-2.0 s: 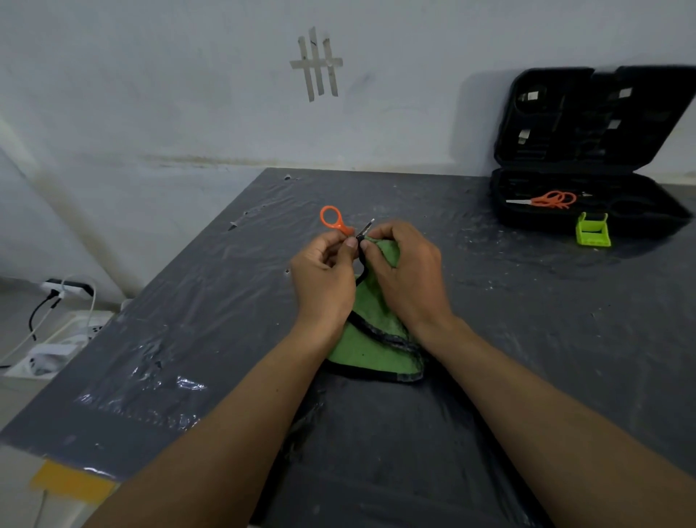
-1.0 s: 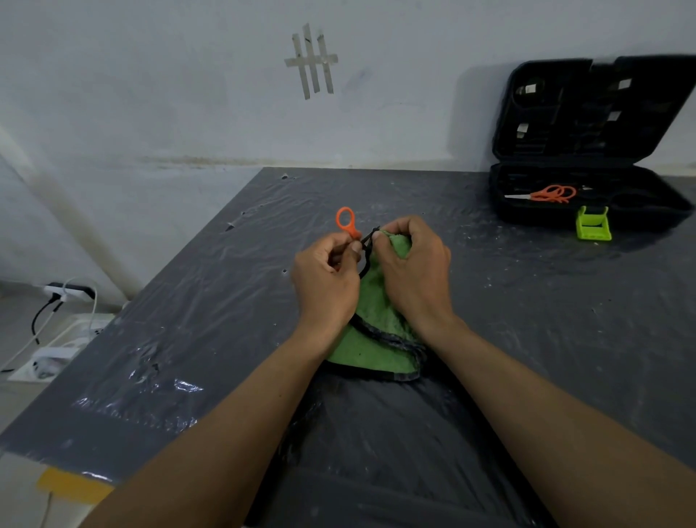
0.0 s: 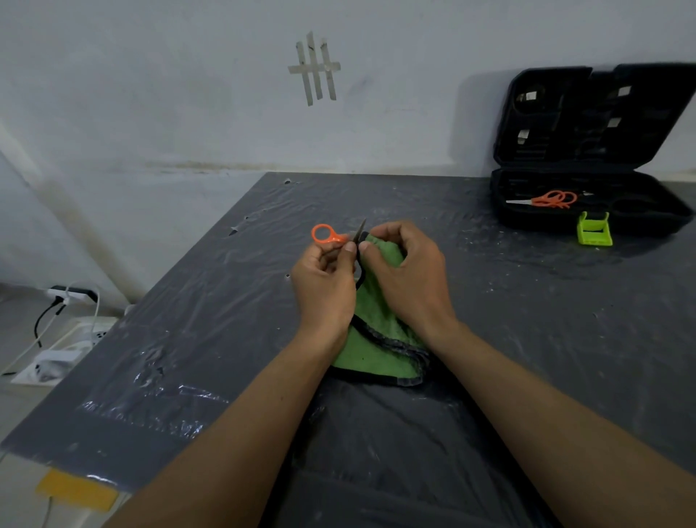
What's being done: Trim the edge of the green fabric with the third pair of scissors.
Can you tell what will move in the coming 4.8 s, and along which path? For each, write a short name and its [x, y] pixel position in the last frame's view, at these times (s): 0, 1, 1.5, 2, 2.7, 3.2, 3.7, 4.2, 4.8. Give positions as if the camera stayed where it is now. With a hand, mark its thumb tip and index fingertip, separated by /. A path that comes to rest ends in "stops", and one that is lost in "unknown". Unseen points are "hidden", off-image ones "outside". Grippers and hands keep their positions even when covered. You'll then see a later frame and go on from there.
small orange-handled scissors: [350, 242] [354, 243] [341, 238] [349, 231] [337, 233] [352, 234] [359, 236] [357, 236] [348, 236]
left hand: [349, 244]/[352, 239] [353, 244]/[358, 237] [339, 235]/[334, 226] [350, 246]/[348, 219] [338, 234]/[343, 231] [353, 241]/[356, 238] [357, 240]/[360, 245] [354, 239]/[358, 239] [347, 241]/[352, 237]
right hand: [366, 240]/[372, 237] [380, 242]/[383, 243] [392, 235]/[396, 237] [397, 234]/[401, 236] [380, 234]/[385, 234] [375, 236]/[378, 236] [375, 239]/[378, 240] [380, 244]/[381, 246] [367, 250]/[369, 245]

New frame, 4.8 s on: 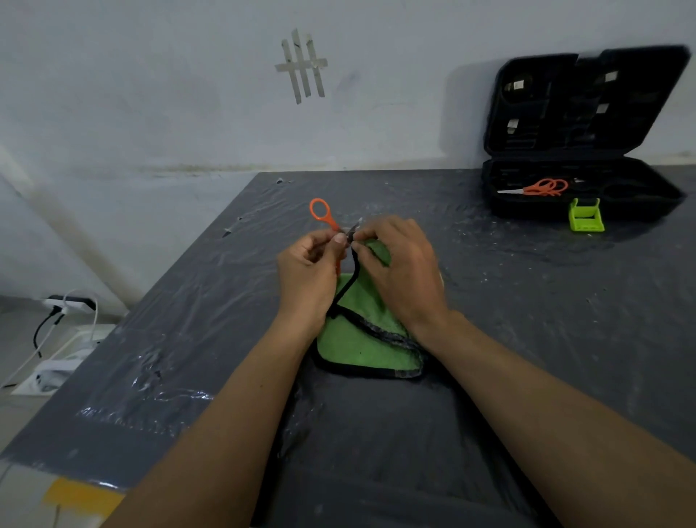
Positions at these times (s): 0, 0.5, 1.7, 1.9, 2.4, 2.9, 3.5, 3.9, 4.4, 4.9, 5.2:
small orange-handled scissors: [340, 232] [348, 233] [353, 238] [352, 238] [332, 233] [338, 230] [339, 233] [340, 235] [338, 235] [315, 224] [335, 236]
left hand: [340, 237]/[344, 233] [348, 238]/[356, 236] [349, 242]/[359, 238] [348, 242]/[356, 240] [332, 235]/[339, 236] [340, 234]/[346, 233] [339, 236]/[344, 234] [338, 238]/[343, 235] [337, 237]/[342, 234] [317, 229]/[318, 225] [332, 233]/[337, 235]
right hand: [360, 245]/[361, 240] [362, 242]/[367, 242] [371, 241]/[374, 241] [376, 237]/[379, 237] [387, 217]/[393, 218] [356, 240]/[357, 234] [354, 243]/[356, 247] [355, 247]/[358, 252] [354, 249]/[358, 255] [360, 253]/[364, 260] [372, 236]/[376, 232]

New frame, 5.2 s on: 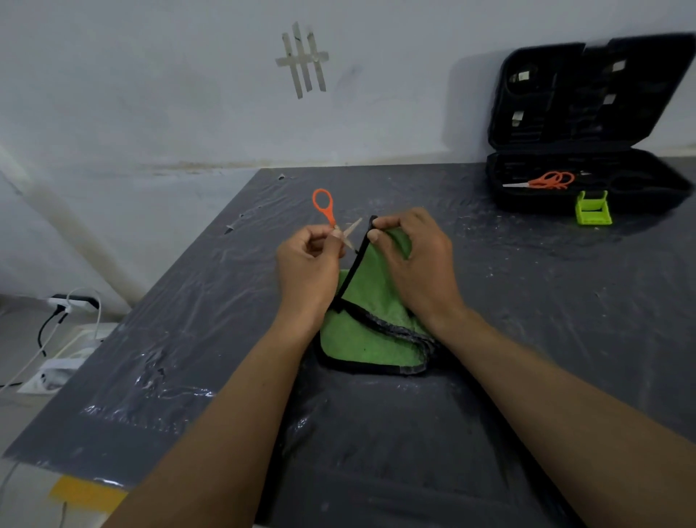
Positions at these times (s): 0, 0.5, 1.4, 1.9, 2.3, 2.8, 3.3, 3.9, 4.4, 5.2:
small orange-handled scissors: [338, 232] [350, 231] [361, 233] [357, 236] [343, 235] [353, 234] [353, 236] [347, 223] [348, 222] [361, 223]
left hand: [335, 229]/[341, 230] [348, 234]/[354, 233] [359, 239]/[366, 237] [353, 238]/[360, 237] [343, 235]/[349, 238] [352, 239]/[358, 234] [351, 238]/[356, 232] [345, 228]/[350, 225] [348, 227]/[351, 226] [358, 230]/[365, 231]
right hand: [376, 231]/[379, 227] [362, 242]/[365, 234] [369, 245]/[375, 241] [379, 239]/[381, 236] [369, 239]/[368, 233] [365, 247]/[365, 242] [373, 243]/[374, 240] [380, 224]/[379, 223] [372, 233]/[372, 222] [378, 231]/[373, 229]

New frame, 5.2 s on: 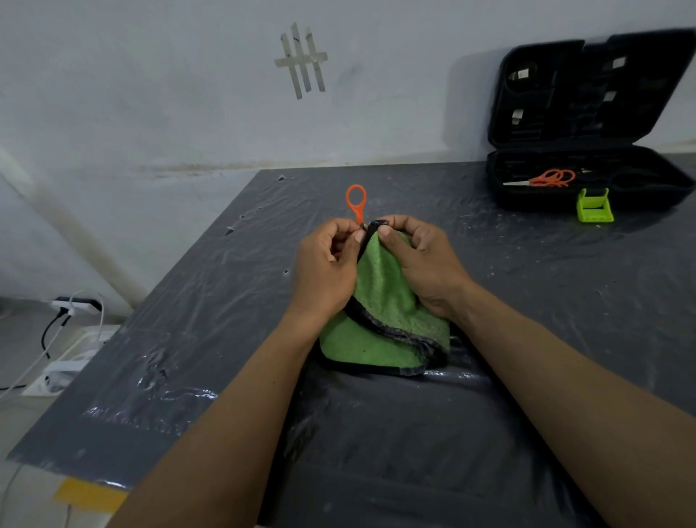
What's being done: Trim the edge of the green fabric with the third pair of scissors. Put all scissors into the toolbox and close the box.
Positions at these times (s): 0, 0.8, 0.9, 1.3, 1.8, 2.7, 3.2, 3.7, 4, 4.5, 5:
small orange-handled scissors: [361, 223] [318, 218] [321, 216] [333, 227] [324, 220] [335, 215] [393, 209] [517, 209] [569, 168] [545, 171] [542, 166]
green cloth with black trim: [386, 308] [382, 308] [378, 313] [380, 310] [372, 317] [385, 312] [397, 312] [399, 319] stops
left hand: [358, 230]/[365, 231] [318, 223]/[323, 221] [322, 221]/[324, 218] [334, 229]/[337, 223] [322, 222]/[324, 217] [336, 217]/[323, 217] [375, 202]/[393, 215] [488, 197]/[489, 204] [502, 191]/[498, 196] [488, 181]/[483, 183] [487, 176]/[482, 179]
right hand: [378, 231]/[373, 229] [386, 225]/[384, 226] [367, 242]/[368, 234] [376, 228]/[376, 225] [370, 242]/[372, 249] [348, 220]/[350, 231] [399, 209]/[394, 220] [518, 213]/[509, 216] [575, 168]/[569, 175] [548, 157]/[534, 167] [544, 156]/[539, 165]

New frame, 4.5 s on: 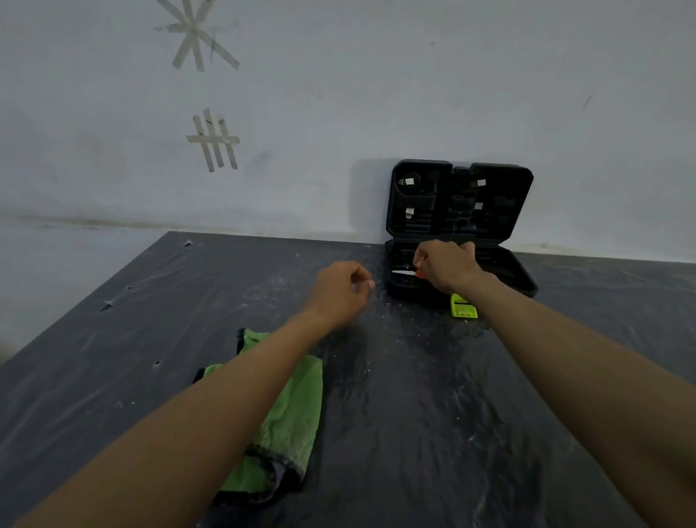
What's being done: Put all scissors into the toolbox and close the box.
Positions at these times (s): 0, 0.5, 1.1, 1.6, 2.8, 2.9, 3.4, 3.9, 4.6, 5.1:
small orange-handled scissors: [422, 270] [420, 265] [433, 248] [427, 269] [431, 270] [431, 270] [431, 270] hidden hidden hidden
black toolbox with green latch: [458, 235] [458, 235] [458, 235] [458, 235] [455, 236] [455, 235] [461, 245] [460, 264] stops
left hand: [370, 278]/[368, 278] [372, 272]/[369, 273] [412, 269]/[410, 271] [394, 261]/[393, 264] [425, 195]/[427, 158] [425, 193]/[426, 161] [423, 202]/[435, 187] [420, 280]/[434, 250] [430, 284]/[431, 259] [434, 287]/[441, 252]
right hand: [427, 256]/[417, 263] [424, 254]/[421, 261] [439, 236]/[432, 241] [430, 257]/[424, 258] [486, 295]/[488, 286] [481, 303]/[483, 295] [469, 316]/[484, 308] [470, 321]/[476, 312] [477, 287]/[481, 293] [473, 282]/[490, 284]

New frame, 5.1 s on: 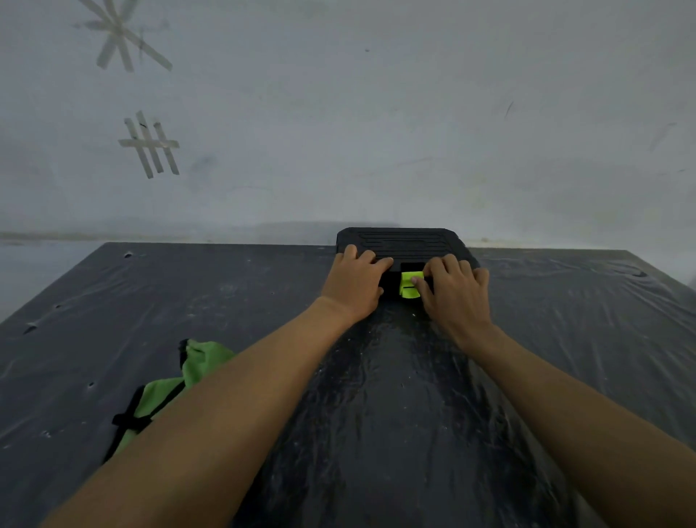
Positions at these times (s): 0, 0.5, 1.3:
left hand: [382, 285]/[388, 251] [398, 281]/[387, 256] [384, 270]/[386, 254]
right hand: [419, 278]/[434, 279] [425, 272]/[438, 273] [414, 293]/[424, 248]

